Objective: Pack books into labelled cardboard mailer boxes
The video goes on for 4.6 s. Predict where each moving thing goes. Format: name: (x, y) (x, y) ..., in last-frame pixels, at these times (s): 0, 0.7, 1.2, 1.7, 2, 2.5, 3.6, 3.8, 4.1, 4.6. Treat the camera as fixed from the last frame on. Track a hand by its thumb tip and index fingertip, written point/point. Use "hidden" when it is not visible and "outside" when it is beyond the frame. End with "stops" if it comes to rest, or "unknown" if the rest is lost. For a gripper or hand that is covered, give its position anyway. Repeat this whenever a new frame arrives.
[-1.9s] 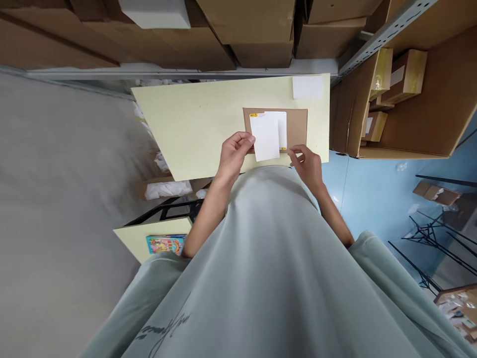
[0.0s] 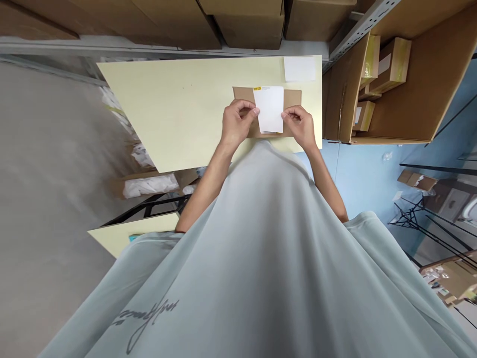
left hand: (261, 109)/(251, 112) (264, 115)/(254, 116) (263, 114)/(254, 116) (262, 113)/(255, 117) (262, 112)/(256, 116) (262, 113)/(256, 117) (263, 111)/(256, 114) (262, 111)/(256, 114) (261, 113)/(257, 116) (265, 121)/(259, 115)

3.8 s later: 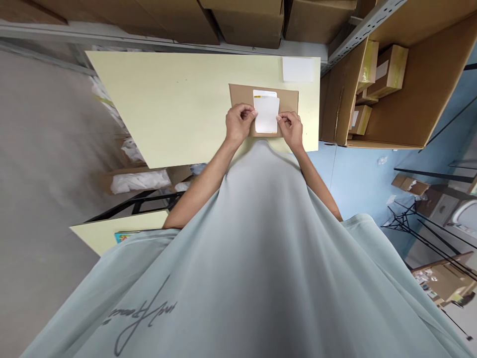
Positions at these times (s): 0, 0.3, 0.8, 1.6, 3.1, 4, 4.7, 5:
white shipping label with yellow corner: (266, 114) (266, 116) (266, 113) (266, 113) hidden (423, 107) hidden hidden
small taped cardboard mailer box: (265, 111) (265, 111) (265, 111) (265, 111) (269, 130) (398, 118) (383, 103) (366, 107)
left hand: (259, 111)/(253, 113) (257, 112)/(253, 115) (261, 121)/(255, 115) (259, 93)/(253, 105) (241, 133)/(237, 121) (392, 124)/(397, 105) (389, 92)/(392, 72) (373, 96)/(378, 79)
right hand: (275, 112)/(276, 119) (276, 114)/(276, 120) (276, 117)/(277, 120) (274, 92)/(282, 104) (294, 142)/(303, 132) (409, 154)/(392, 146) (409, 131)/(389, 128) (395, 133)/(375, 130)

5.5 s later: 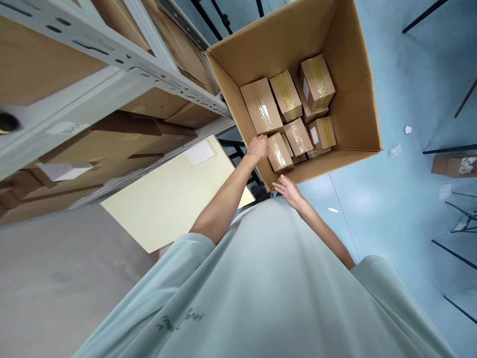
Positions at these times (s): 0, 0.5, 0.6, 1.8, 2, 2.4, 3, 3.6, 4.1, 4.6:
turquoise children's storybook: (160, 302) (160, 302) (160, 302) (160, 302) (160, 302) (161, 302) (165, 294) (127, 288) (100, 256) (83, 247)
left hand: (268, 148)/(267, 138) (244, 185)/(246, 175) (230, 198)/(232, 187) outside outside (149, 337)/(150, 330) (154, 320)/(155, 313) (90, 331)/(95, 324) (19, 332)/(58, 300) outside/(17, 304)
right hand: (280, 175)/(278, 173) (269, 187)/(267, 184) (248, 199)/(249, 193) outside outside (140, 329)/(140, 328) (137, 331)/(136, 328) (80, 339)/(80, 333) (43, 311)/(77, 280) (30, 293)/(62, 263)

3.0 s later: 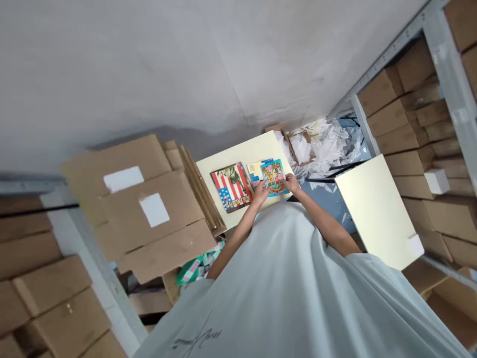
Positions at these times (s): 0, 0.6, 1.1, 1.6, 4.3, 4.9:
turquoise children's storybook: (274, 177) (343, 193) (390, 202) (407, 205) (370, 170) (373, 168)
left hand: (273, 185)/(270, 179) (351, 194)/(353, 195) (421, 210)/(401, 203) (444, 212)/(427, 207) unknown
right hand: (277, 178)/(282, 178) (361, 198)/(361, 195) (423, 220)/(408, 215) (434, 219)/(422, 215) (377, 185)/(375, 181) (370, 196)/(364, 194)

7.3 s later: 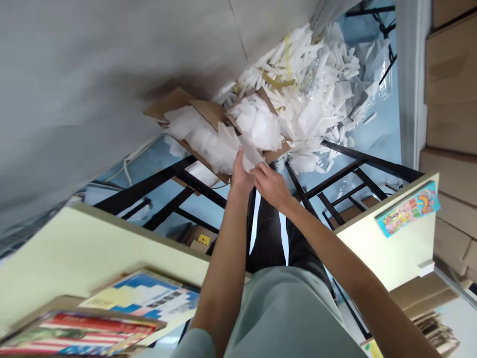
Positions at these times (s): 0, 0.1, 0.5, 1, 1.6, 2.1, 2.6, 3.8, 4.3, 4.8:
translucent white wrapping sheet: (250, 154) (258, 164) (365, 239) (455, 299) (414, 283) (441, 299) (414, 275) (412, 272) stops
right hand: (256, 177)/(248, 175) (263, 189)/(254, 188) (367, 214)/(365, 192) (438, 283)/(412, 275) (412, 277)/(392, 269) (423, 295)/(411, 276) (393, 278)/(384, 274) (388, 255)/(393, 245) (404, 253)/(408, 239) (386, 222)/(387, 206)

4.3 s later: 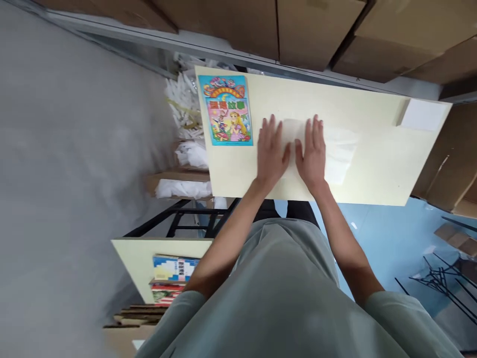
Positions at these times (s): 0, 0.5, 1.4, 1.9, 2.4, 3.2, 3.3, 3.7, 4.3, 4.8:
turquoise children's storybook: (227, 110) (224, 113) (333, 156) (335, 155) (335, 155) (327, 164) (324, 164) (266, 146) (234, 111) (224, 111)
translucent white wrapping sheet: (317, 151) (317, 151) (317, 151) (311, 149) (340, 151) (332, 162) (328, 163) (265, 144) (232, 110) (223, 109)
left hand: (292, 143)/(283, 123) (219, 120)/(214, 129) (312, 161)/(313, 158) (294, 155)/(290, 156) (338, 171)/(339, 167) (330, 159)/(317, 159) (324, 158)/(313, 158) (251, 146)/(249, 142) (224, 120)/(215, 110) (175, 187)/(178, 175)
right hand: (294, 140)/(299, 119) (230, 137)/(234, 120) (347, 162)/(343, 160) (330, 169)/(327, 163) (343, 161)/(338, 162) (341, 164)/(341, 154) (338, 166)/(334, 155) (279, 148)/(284, 152) (251, 119)/(252, 118) (227, 184)/(230, 169)

